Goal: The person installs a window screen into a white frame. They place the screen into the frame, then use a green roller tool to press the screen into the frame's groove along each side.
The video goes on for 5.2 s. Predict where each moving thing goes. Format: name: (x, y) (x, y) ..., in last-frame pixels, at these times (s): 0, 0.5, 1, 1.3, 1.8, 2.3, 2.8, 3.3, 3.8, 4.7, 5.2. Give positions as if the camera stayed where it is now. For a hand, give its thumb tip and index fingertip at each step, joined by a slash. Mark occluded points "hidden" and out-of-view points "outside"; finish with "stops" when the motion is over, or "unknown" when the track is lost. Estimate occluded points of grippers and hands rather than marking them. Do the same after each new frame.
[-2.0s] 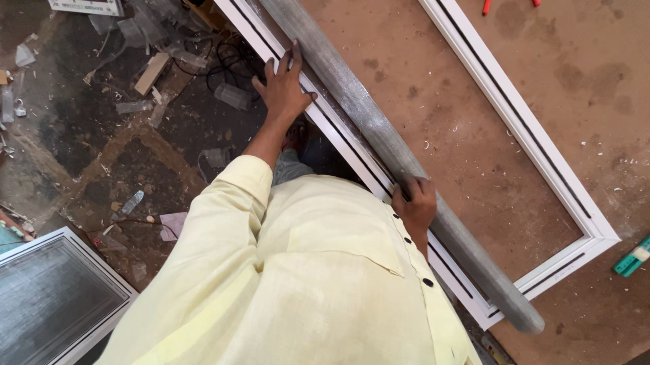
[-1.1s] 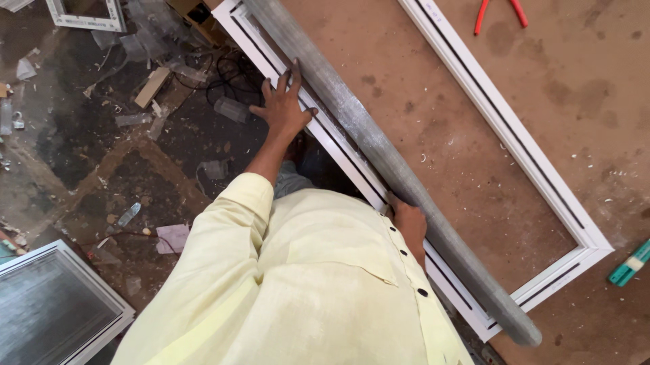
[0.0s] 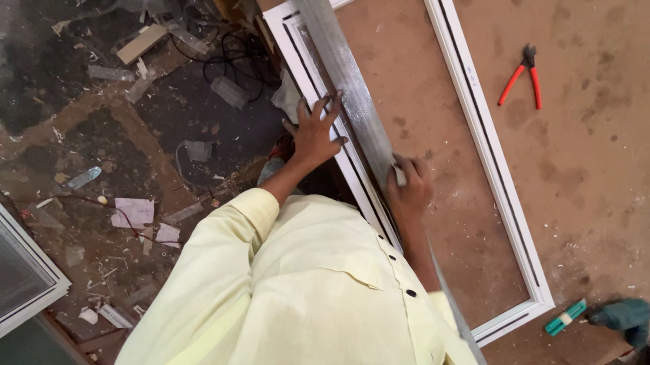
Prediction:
gray screen mesh roll: (373, 142) (370, 105) (367, 98) (367, 81) (355, 75) (354, 65) (350, 54) (348, 31) (354, 32) (389, 124) (385, 99)
white and blue cardboard box: hidden hidden hidden hidden hidden hidden outside outside outside (295, 14) outside
left hand: (346, 144)/(343, 95) (354, 139)/(345, 115) (346, 135)/(343, 108) (327, 124)/(324, 121) (313, 44)/(294, 7) (315, 42)/(292, 7) (320, 44)/(297, 4) (326, 29)/outside (328, 36)/(304, 1) (335, 67)/(316, 35) (328, 48)/(294, 15)
right hand: (393, 169)/(395, 155) (325, 75)/(319, 47) (316, 92)/(318, 47) (321, 83)/(320, 42) (307, 97)/(312, 51) (319, 96)/(320, 51) outside outside unknown

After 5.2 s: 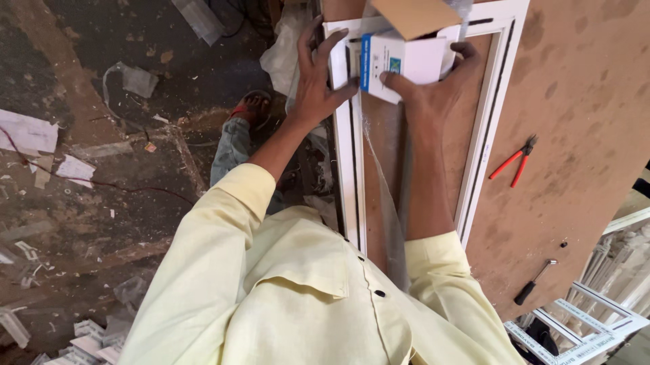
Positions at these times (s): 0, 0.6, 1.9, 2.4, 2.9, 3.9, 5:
gray screen mesh roll: (396, 177) (396, 182) (443, 142) (437, 136) (436, 119) stops
white and blue cardboard box: (406, 56) (409, 46) (409, 34) (396, 37) outside stops
left hand: (361, 81)/(342, 30) (356, 79)/(317, 21) (356, 76)/(315, 19) (363, 75)/(313, 22) (321, 75)/(279, 32) (218, 38)/(183, 16) outside
right hand: (387, 76)/(455, 43) (378, 65)/(453, 29) (383, 50)/(454, 6) (371, 53)/(436, 6) (420, 125)/(497, 111) (447, 227)/(473, 242) (413, 179)/(430, 199)

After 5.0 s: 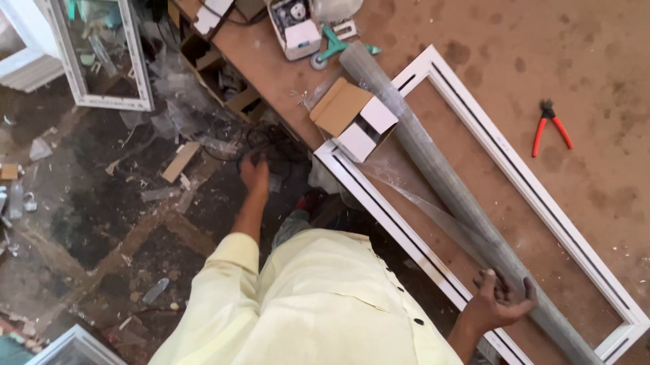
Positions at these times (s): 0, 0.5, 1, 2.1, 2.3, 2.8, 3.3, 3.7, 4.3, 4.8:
left hand: (260, 154)/(255, 148) (268, 146)/(265, 139) (286, 155)/(278, 146) (297, 111)/(297, 98) (291, 112)/(292, 97) (335, 187)/(334, 174) (367, 257)/(368, 251) (296, 241)/(293, 235) (149, 221)/(149, 218) (247, 175)/(242, 175)
right hand: (490, 272)/(524, 279) (490, 299)/(516, 305) (480, 354)/outside outside outside outside outside (498, 361)/(512, 360) (274, 206)/(276, 203) (270, 212)/(275, 207)

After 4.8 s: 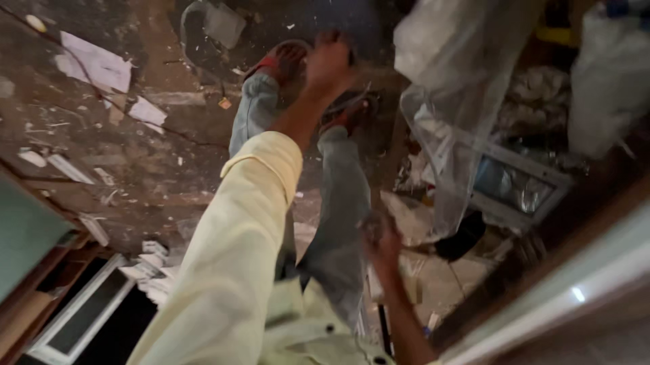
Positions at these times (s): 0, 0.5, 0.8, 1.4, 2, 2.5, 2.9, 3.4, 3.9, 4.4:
black rubber spline cord: hidden hidden hidden (317, 52) (378, 151) (450, 257) (473, 340) outside (474, 340) (505, 321)
left hand: (353, 64)/(341, 49) (354, 47)/(348, 26) (353, 51)/(340, 32) (334, 59)/(332, 64) (422, 200)/(420, 194) outside outside outside outside outside
right hand: (362, 224)/(370, 210) (351, 241)/(365, 219) (361, 242)/(373, 222) (355, 249)/(363, 230) (409, 246)/(446, 219) (472, 342)/(467, 342) outside outside outside outside

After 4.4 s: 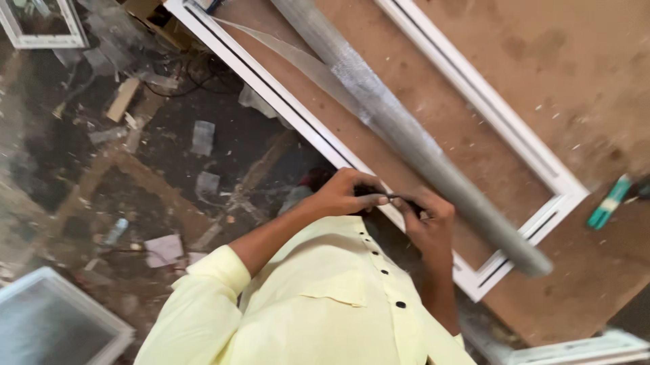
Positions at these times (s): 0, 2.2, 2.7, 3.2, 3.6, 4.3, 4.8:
black rubber spline cord: (392, 197) (238, 163) (237, 158) (292, 165) (416, 326) outside (455, 363)
green roller tool: hidden hidden hidden (480, 193) (517, 360) (459, 338) (433, 342)
left hand: (383, 204)/(383, 202) (239, 160)/(243, 166) (241, 153)/(244, 161) (302, 168)/(299, 171) (425, 336)/(426, 330) outside/(475, 358) outside/(467, 361)
right hand: (398, 202)/(400, 196) outside outside (533, 222)/(538, 214) outside outside/(476, 354) outside/(438, 341)

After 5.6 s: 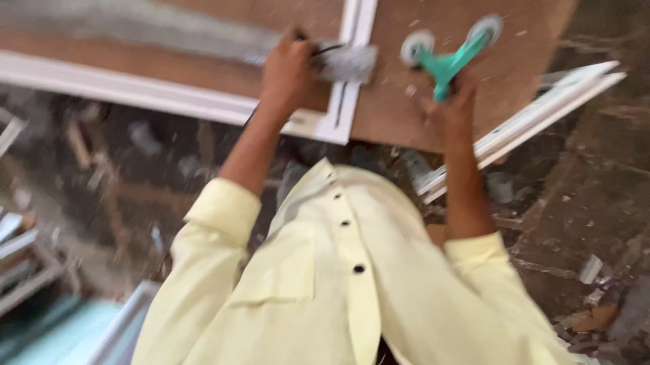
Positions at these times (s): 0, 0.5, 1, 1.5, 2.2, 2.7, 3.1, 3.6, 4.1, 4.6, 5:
gray screen mesh roll: (173, 30) (247, 37) (302, 36) (279, 41) (294, 46) (296, 44) (305, 41) (305, 42) (291, 47) (301, 45) (298, 41)
black rubber spline cord: (321, 50) (325, 72) (324, 81) (323, 67) (326, 110) (279, 118) (278, 120) (275, 121) (281, 120) stops
green roller tool: (447, 65) (369, 22) (371, 12) (372, 24) (367, 13) (364, 9) (353, 12) (334, 17) (310, 56) (308, 75) (300, 71)
left hand: (316, 64)/(315, 51) (322, 79)/(317, 77) (320, 88)/(314, 75) (306, 77)/(310, 61) (311, 117)/(313, 96) (325, 123)/(325, 90) (325, 122)/(325, 87) (327, 120)/(322, 86) (330, 117)/(325, 79) (332, 110)/(326, 76) (337, 110)/(323, 76)
right hand: (412, 87)/(427, 68) (351, 56)/(373, 38) (352, 45)/(372, 23) (350, 55)/(368, 31) (347, 45)/(371, 25) (342, 42)/(367, 26) (338, 43)/(357, 24) (322, 48)/(342, 30) (323, 67)/(317, 50) (326, 93)/(327, 78) (324, 93)/(322, 72)

